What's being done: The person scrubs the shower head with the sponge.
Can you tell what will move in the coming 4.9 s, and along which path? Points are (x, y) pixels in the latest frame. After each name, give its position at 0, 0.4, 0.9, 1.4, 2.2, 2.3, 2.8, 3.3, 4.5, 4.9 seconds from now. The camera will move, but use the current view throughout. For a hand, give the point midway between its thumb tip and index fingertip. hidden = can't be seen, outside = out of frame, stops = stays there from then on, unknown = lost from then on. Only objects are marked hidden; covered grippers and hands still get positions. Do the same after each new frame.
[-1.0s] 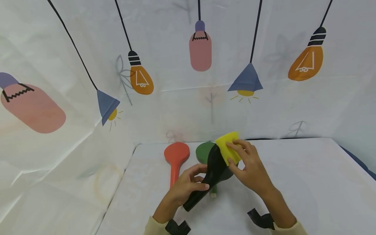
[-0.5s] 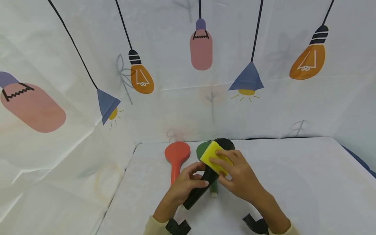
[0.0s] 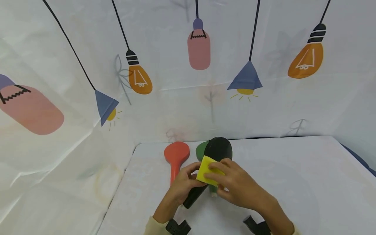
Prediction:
black shower head: (210, 168) (208, 168) (217, 175) (214, 173) (201, 161) (201, 161) (210, 167) (204, 165) (193, 156) (194, 159)
yellow sponge: (211, 172) (223, 178) (237, 145) (229, 152) (211, 184) (214, 191) (241, 141) (227, 148) (198, 205) (196, 183)
left hand: (209, 175) (207, 172) (212, 177) (209, 175) (196, 162) (196, 162) (203, 172) (201, 168) (187, 160) (189, 161)
right hand: (214, 184) (229, 181) (240, 153) (230, 161) (217, 194) (221, 196) (245, 149) (229, 156) (205, 216) (201, 201)

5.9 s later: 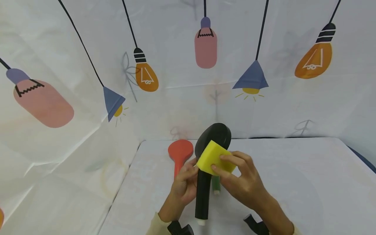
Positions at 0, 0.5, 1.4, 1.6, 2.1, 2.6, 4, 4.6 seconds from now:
black shower head: (208, 163) (209, 164) (199, 150) (203, 149) (206, 149) (212, 153) (214, 158) (214, 161)
yellow sponge: (215, 160) (232, 148) (230, 150) (225, 157) (232, 154) (241, 148) hidden (247, 143)
left hand: (201, 163) (206, 164) (196, 158) (198, 159) (201, 160) (205, 165) (205, 166) (208, 167)
right hand: (218, 175) (236, 161) (241, 144) (230, 149) (237, 147) (247, 143) unknown

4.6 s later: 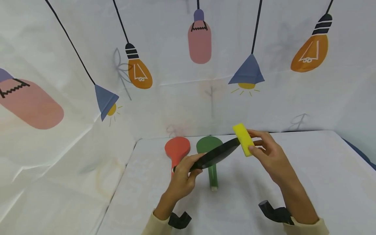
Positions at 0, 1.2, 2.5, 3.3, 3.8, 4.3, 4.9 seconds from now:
black shower head: (210, 158) (212, 160) (213, 171) (199, 161) (194, 158) (198, 161) (213, 169)
yellow sponge: (244, 140) (245, 148) (241, 139) (209, 157) (203, 182) (223, 181) (242, 135)
left hand: (204, 164) (213, 170) (214, 168) (199, 163) (194, 156) (197, 155) (211, 165)
right hand: (249, 140) (249, 155) (245, 147) (212, 170) (209, 196) (232, 185) (244, 144)

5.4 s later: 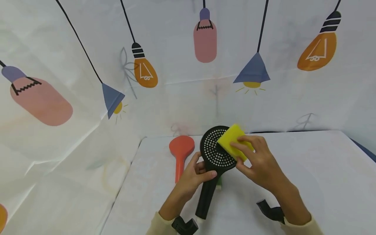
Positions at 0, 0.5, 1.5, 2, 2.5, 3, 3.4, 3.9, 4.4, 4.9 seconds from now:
black shower head: (214, 166) (209, 161) (219, 169) (222, 171) (218, 170) (217, 166) (217, 164) (218, 165) (222, 171) (220, 169)
yellow sponge: (236, 143) (223, 160) (239, 137) (238, 141) (232, 146) (226, 154) (223, 168) (228, 180) (240, 139) (225, 149)
left hand: (214, 162) (204, 153) (214, 161) (218, 164) (216, 162) (213, 159) (209, 155) (211, 157) (217, 160) (215, 160)
right hand: (237, 153) (227, 171) (242, 147) (234, 147) (231, 152) (227, 163) (225, 179) (231, 188) (240, 146) (228, 156)

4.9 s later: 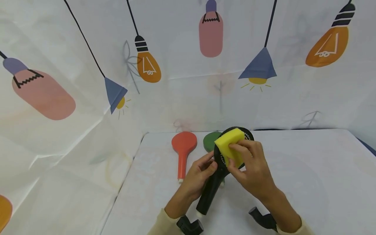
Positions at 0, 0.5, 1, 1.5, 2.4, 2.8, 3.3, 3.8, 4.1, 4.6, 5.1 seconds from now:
black shower head: (224, 167) (223, 164) (220, 159) (219, 158) (220, 161) (215, 158) (211, 157) (209, 155) (213, 159) (213, 158) (209, 154)
yellow sponge: (231, 147) (223, 164) (227, 216) (245, 148) (228, 156) (225, 171) (232, 198) (239, 159) (242, 140) (234, 142) (224, 150)
left hand: (220, 157) (216, 157) (213, 153) (212, 152) (208, 150) (205, 148) (202, 146) (199, 146) (203, 148) (203, 147) (199, 145)
right hand: (233, 154) (224, 174) (230, 221) (246, 157) (229, 165) (226, 181) (235, 209) unknown

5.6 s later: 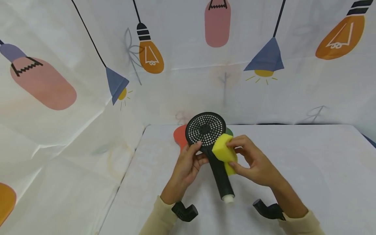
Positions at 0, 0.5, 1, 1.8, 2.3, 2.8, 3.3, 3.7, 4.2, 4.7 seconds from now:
black shower head: (210, 148) (212, 149) (211, 149) (211, 153) (216, 156) (214, 153) (209, 151) (206, 148) (205, 150) (207, 152)
yellow sponge: (226, 153) (233, 173) (246, 199) (238, 151) (221, 151) (218, 157) (215, 178) (215, 198) (229, 218) (227, 161)
right hand: (230, 157) (239, 178) (253, 207) (242, 157) (222, 158) (219, 166) (219, 191) (221, 212) (231, 228) (232, 173)

